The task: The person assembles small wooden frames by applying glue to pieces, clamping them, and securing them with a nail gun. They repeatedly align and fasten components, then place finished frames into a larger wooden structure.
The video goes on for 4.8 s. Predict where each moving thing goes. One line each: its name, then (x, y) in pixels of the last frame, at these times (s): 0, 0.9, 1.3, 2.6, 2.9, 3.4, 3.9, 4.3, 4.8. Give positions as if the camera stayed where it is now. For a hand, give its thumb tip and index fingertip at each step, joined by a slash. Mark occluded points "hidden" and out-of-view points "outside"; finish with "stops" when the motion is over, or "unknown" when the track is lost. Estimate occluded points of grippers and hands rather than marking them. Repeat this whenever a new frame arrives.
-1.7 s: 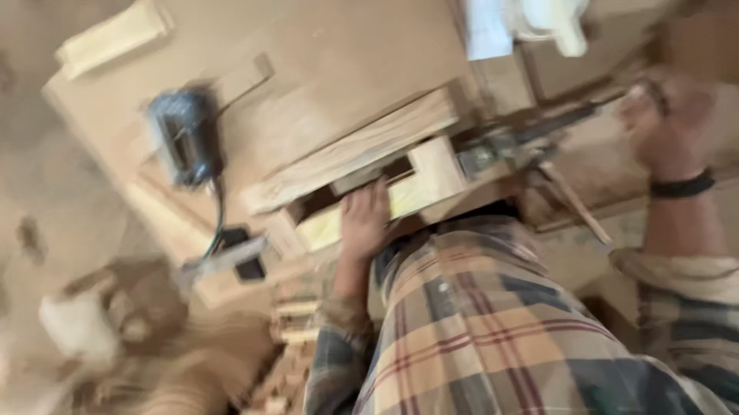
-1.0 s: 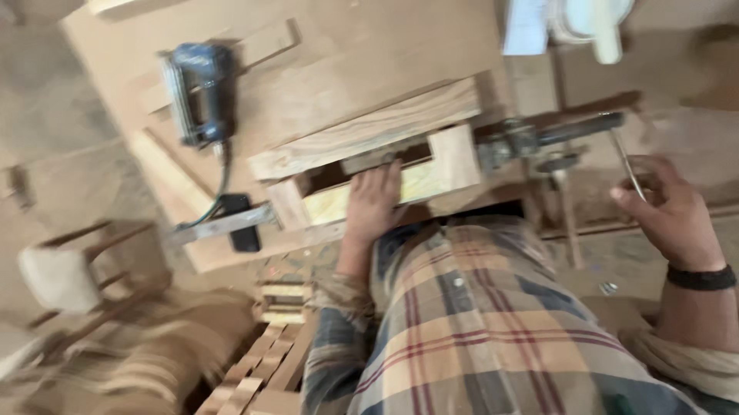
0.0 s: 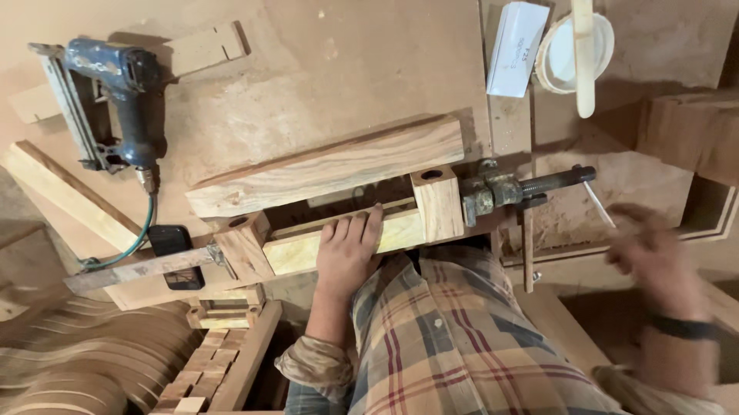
bar clamp's metal crank handle: (598, 204) (598, 193) (588, 154) (571, 204) (610, 180) (568, 183) (603, 184) (579, 151) (556, 206)
right hand: (611, 229)/(614, 207) (622, 224)/(619, 204) (603, 56)/(592, 61) (555, 221)/(575, 201) (642, 158)/(644, 142) (578, 96)/(596, 81) (587, 223)/(599, 202) (576, 11)/outside (563, 171)/(574, 162)

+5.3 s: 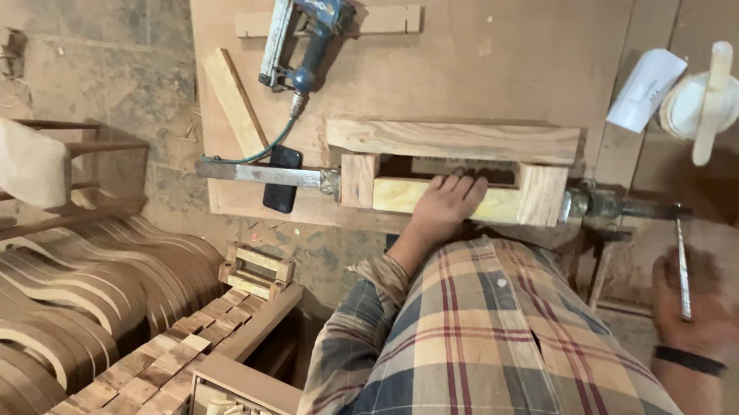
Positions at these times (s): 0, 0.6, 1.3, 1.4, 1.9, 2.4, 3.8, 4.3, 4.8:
bar clamp's metal crank handle: (682, 265) (677, 251) (672, 236) (685, 238) (684, 272) (676, 270) hidden (642, 187) (642, 187)
small wooden-handled hammer: (603, 265) (603, 265) (603, 265) (603, 265) (603, 265) (603, 265) (618, 279) (651, 259) (539, 240)
left hand: (477, 213)/(483, 179) (464, 218)/(481, 180) (485, 217)/(499, 184) (487, 215)/(498, 190) (484, 223)/(496, 189) (482, 206)/(490, 192) (434, 215)/(431, 176) (442, 215)/(427, 183) (419, 211)/(411, 161)
right hand: (677, 272)/(684, 267) (672, 78)/(684, 66) (636, 246)/(642, 252) (646, 255)/(657, 266) outside/(706, 258) outside (583, 290)/(592, 282) (583, 263)/(594, 263) (526, 273)/(541, 273)

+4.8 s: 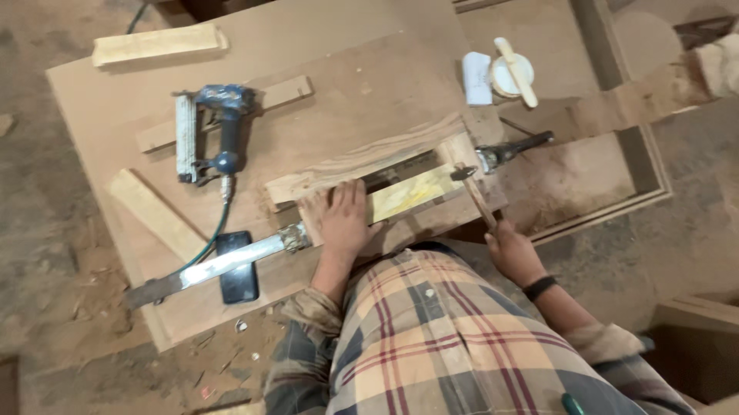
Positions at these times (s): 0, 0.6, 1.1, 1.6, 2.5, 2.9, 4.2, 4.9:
small wooden-handled hammer: (478, 199) (360, 208) (440, 217) (470, 192) (489, 293) (486, 296) (457, 204) (365, 227)
left hand: (379, 224)/(353, 183) (347, 234)/(296, 189) (342, 238)/(308, 194) (356, 242)/(319, 191) (363, 247)/(350, 206) (361, 252)/(353, 211) (354, 236)/(344, 191) (343, 240)/(306, 197)
right hand: (485, 232)/(495, 226) (393, 230)/(397, 219) (453, 247)/(464, 245) (474, 230)/(479, 232) (490, 290)/(479, 293) (470, 288)/(465, 283) (448, 245)/(455, 245) (393, 252)/(401, 244)

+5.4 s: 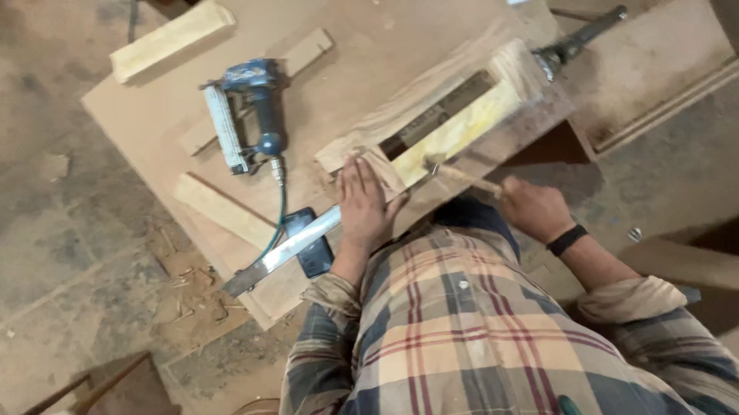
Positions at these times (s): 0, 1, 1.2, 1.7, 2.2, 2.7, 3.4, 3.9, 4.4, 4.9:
small wooden-handled hammer: (465, 178) (451, 110) (428, 67) (448, 131) (433, 106) (421, 115) (406, 25) (418, 23) stops
blue pneumatic nail gun: (246, 112) (246, 112) (246, 112) (246, 112) (246, 112) (246, 112) (246, 112) (246, 112) (249, 110) (368, 148)
teal air hose: (278, 227) (278, 227) (278, 227) (278, 227) (278, 227) (278, 227) (278, 227) (278, 227) (278, 227) (270, 314)
left hand: (406, 195)/(358, 161) (404, 194)/(374, 183) (406, 194)/(380, 184) (415, 203)/(392, 193) (414, 202)/(390, 191) (410, 199)/(385, 187) (398, 191)/(367, 173) (341, 181)/(331, 175) (293, 135)/(269, 126) (374, 220)/(363, 194)
right hand: (499, 192)/(512, 192) (510, 100)/(477, 93) (483, 70)/(452, 67) (485, 90)/(461, 96) (484, 82)/(472, 91) (476, 100)/(441, 90) (455, 35)/(445, 34) (491, 252)/(461, 249) (401, 274)/(387, 272) (388, 168)/(375, 160)

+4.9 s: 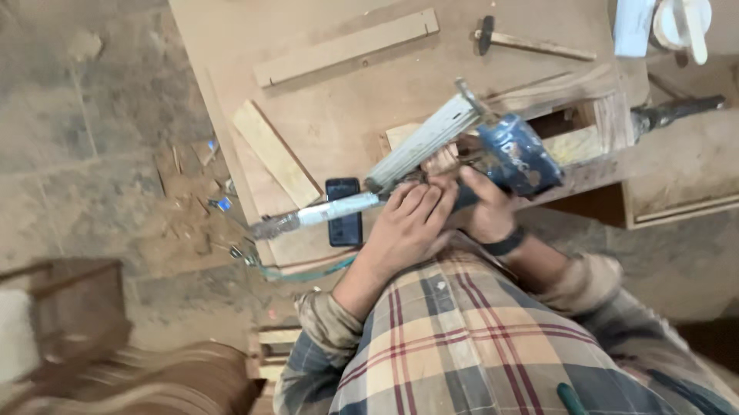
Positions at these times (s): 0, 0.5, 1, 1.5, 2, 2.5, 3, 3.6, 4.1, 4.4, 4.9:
blue pneumatic nail gun: (479, 152) (581, 200) (539, 218) (538, 202) (512, 200) (506, 199) (509, 197) (511, 179) (519, 191) (598, 193) (690, 152)
teal air hose: (312, 273) (331, 282) (422, 285) (594, 291) stops
left hand: (430, 218)/(432, 190) (351, 251)/(347, 254) (350, 243)/(336, 231) (388, 223)/(369, 201) (442, 206)/(443, 153) (440, 203)/(444, 152) (437, 201)/(442, 152) (439, 201)/(444, 152) (445, 206)/(443, 154) (455, 184)/(437, 146) (448, 163)/(426, 144)
right hand: (465, 174)/(453, 161) (566, 203)/(579, 201) (532, 233)/(551, 229) (554, 215)/(558, 224) (527, 207)/(534, 218) (519, 209)/(539, 219) (523, 205)/(539, 220) (527, 185)/(532, 197) (536, 204)/(552, 219) (607, 202)/(605, 216) (681, 170)/(681, 191)

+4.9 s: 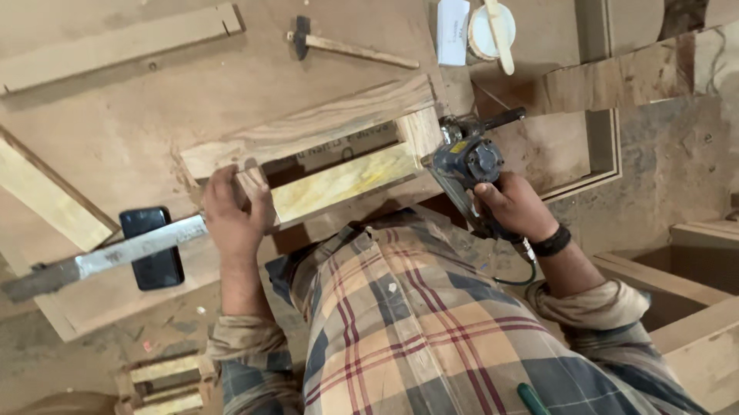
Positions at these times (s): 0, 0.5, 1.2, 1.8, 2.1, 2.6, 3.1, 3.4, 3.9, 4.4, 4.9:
blue pneumatic nail gun: (468, 175) (470, 172) (470, 155) (467, 163) (464, 177) (456, 185) (490, 154) (329, 81) (52, 35) (98, 85) (98, 85)
teal air hose: (517, 281) (517, 281) (517, 281) (517, 281) (517, 281) (396, 273) (302, 266) (256, 263) (71, 243) (94, 252) (94, 252)
left hand: (264, 187)/(233, 167) (266, 184)/(235, 166) (267, 182)/(236, 164) (258, 185)/(230, 166) (364, 190)/(327, 143) (406, 170)/(386, 124) (362, 223)/(353, 187) (261, 273)/(262, 254) (37, 323)/(29, 319) (180, 284)/(148, 271) (177, 288)/(144, 271)
right hand: (478, 185)/(483, 203) (479, 185)/(488, 200) (481, 166)/(483, 180) (476, 175)/(477, 191) (482, 192)/(463, 196) (471, 206)/(450, 204) (486, 193)/(462, 147) (386, 97)/(339, 123) (38, 38)/(36, 40) (243, 220)/(237, 209) (316, 233)/(317, 222)

